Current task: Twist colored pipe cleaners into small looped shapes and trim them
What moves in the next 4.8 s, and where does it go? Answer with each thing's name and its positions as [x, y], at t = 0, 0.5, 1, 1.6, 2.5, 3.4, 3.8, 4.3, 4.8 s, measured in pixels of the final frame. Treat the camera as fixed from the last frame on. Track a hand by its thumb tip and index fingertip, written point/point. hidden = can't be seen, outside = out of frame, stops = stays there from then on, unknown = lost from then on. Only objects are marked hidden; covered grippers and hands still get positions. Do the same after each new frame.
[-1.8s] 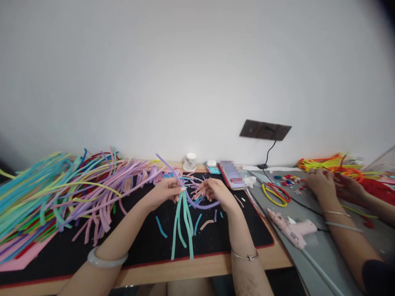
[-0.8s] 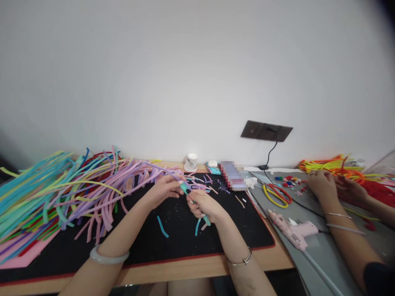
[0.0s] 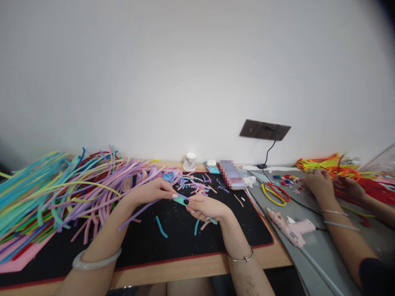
mint green and purple pipe cleaner bundle: [186, 202] [185, 202] [189, 196] [189, 196] [189, 198] [193, 184] [195, 178] [195, 183] [193, 178]
left hand: [178, 196]/[173, 204] [178, 204]/[178, 207] [184, 193]/[182, 192] [185, 190]/[179, 192] [185, 194]/[182, 194] unknown
right hand: [185, 205]/[192, 210] [186, 204]/[193, 210] [188, 198]/[195, 205] [188, 197]/[196, 204] [189, 199]/[196, 205] [206, 177]/[208, 177] [191, 183]/[195, 193] [197, 180]/[199, 190] [191, 186]/[194, 193]

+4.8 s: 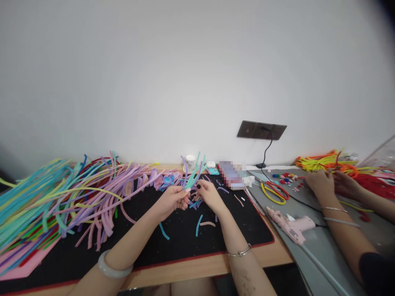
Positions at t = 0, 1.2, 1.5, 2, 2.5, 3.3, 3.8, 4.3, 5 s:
mint green and purple pipe cleaner bundle: [192, 180] [201, 192] [200, 193] [198, 194] [198, 193] [194, 200] [195, 203] stops
left hand: [193, 191]/[189, 199] [194, 191]/[195, 198] [197, 196]/[190, 206] [197, 196]/[194, 208] [198, 201]/[196, 210] [198, 209]/[194, 228] [198, 212]/[192, 231] [199, 216]/[194, 233] [201, 203]/[194, 216]
right hand: [191, 188]/[194, 195] [199, 181]/[200, 191] [197, 183]/[198, 193] [193, 185]/[195, 196] [192, 186]/[195, 198] [188, 191]/[192, 199] [191, 190]/[194, 198] [193, 187]/[195, 195] [199, 185]/[198, 194]

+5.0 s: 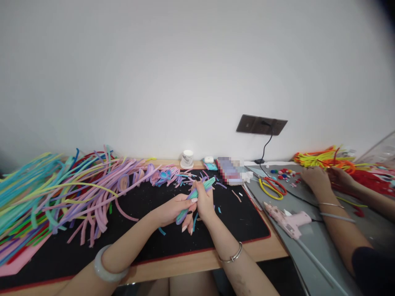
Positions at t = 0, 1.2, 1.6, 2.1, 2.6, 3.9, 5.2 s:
mint green and purple pipe cleaner bundle: [191, 201] [188, 207] [186, 208] [191, 199] [202, 183] [178, 192] [177, 188]
left hand: [198, 199]/[190, 212] [198, 201]/[194, 208] [196, 201]/[190, 212] [196, 203]/[190, 214] [194, 190]/[191, 196] [192, 184]/[190, 196] [187, 181]/[180, 198]
right hand: [196, 180]/[195, 190] [195, 177]/[194, 192] [192, 179]/[192, 195] [201, 175]/[199, 190] [224, 173]/[217, 182] [196, 179]/[194, 191] [184, 185]/[184, 195]

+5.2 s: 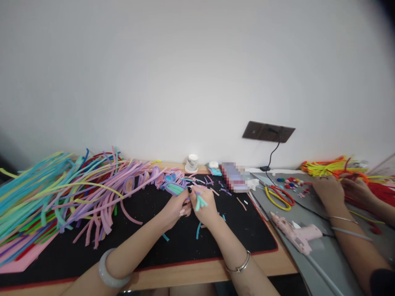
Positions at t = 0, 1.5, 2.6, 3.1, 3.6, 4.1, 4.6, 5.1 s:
mint green and purple pipe cleaner bundle: [182, 193] [188, 203] [192, 221] [188, 194] [196, 198] [195, 203] [195, 203] [192, 207]
left hand: [192, 186]/[185, 203] [200, 192]/[193, 208] [201, 203]/[195, 212] [200, 186]/[195, 206] [195, 191]/[195, 201] [194, 204]/[187, 211] [195, 210]/[190, 208] [199, 207]/[196, 209]

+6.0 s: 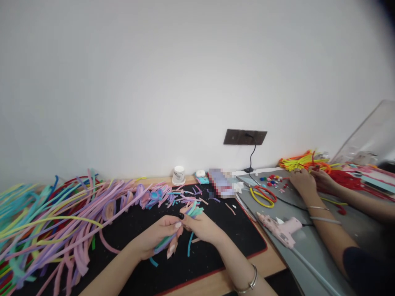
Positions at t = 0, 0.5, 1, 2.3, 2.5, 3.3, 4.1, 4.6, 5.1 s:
mint green and purple pipe cleaner bundle: [176, 230] [174, 221] [171, 216] [180, 218] [180, 217] [178, 217] [174, 214] [173, 211] [165, 216]
red and yellow handled scissors: [261, 193] [258, 194] [263, 190] [206, 228] [207, 227] hidden [212, 225] [211, 225] [207, 213]
left hand: [183, 222]/[180, 236] [183, 212]/[186, 217] [180, 209]/[182, 213] [185, 209]/[183, 221] [186, 209]/[183, 221] [189, 210]/[183, 216] [191, 210]/[186, 215] [190, 208]/[184, 214] [171, 222]/[173, 216]
right hand: [180, 214]/[186, 224] [260, 195]/[259, 193] [267, 192]/[270, 191] [196, 228]/[205, 239] [196, 227]/[206, 239] unknown

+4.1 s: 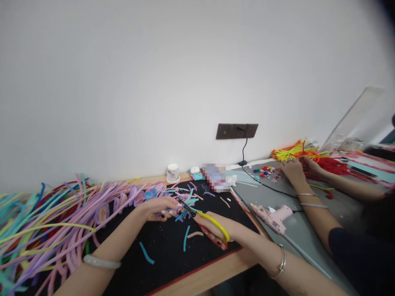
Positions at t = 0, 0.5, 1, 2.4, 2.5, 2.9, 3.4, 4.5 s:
mint green and purple pipe cleaner bundle: [168, 211] [167, 209] [159, 214] [168, 211] [167, 211] [165, 213] [168, 219] [170, 220]
red and yellow handled scissors: [204, 219] [203, 220] [202, 208] [199, 206] stops
left hand: [184, 206]/[180, 211] [183, 204]/[178, 211] [164, 219]/[167, 213] [167, 200]/[157, 216] [165, 199]/[155, 216] [165, 204]/[155, 220] [169, 215]/[168, 221] [168, 213]/[171, 218]
right hand: [194, 215]/[206, 234] [194, 214]/[203, 233] [200, 204]/[206, 206] [176, 219]/[175, 232] [176, 219]/[175, 233] [174, 217]/[173, 233] unknown

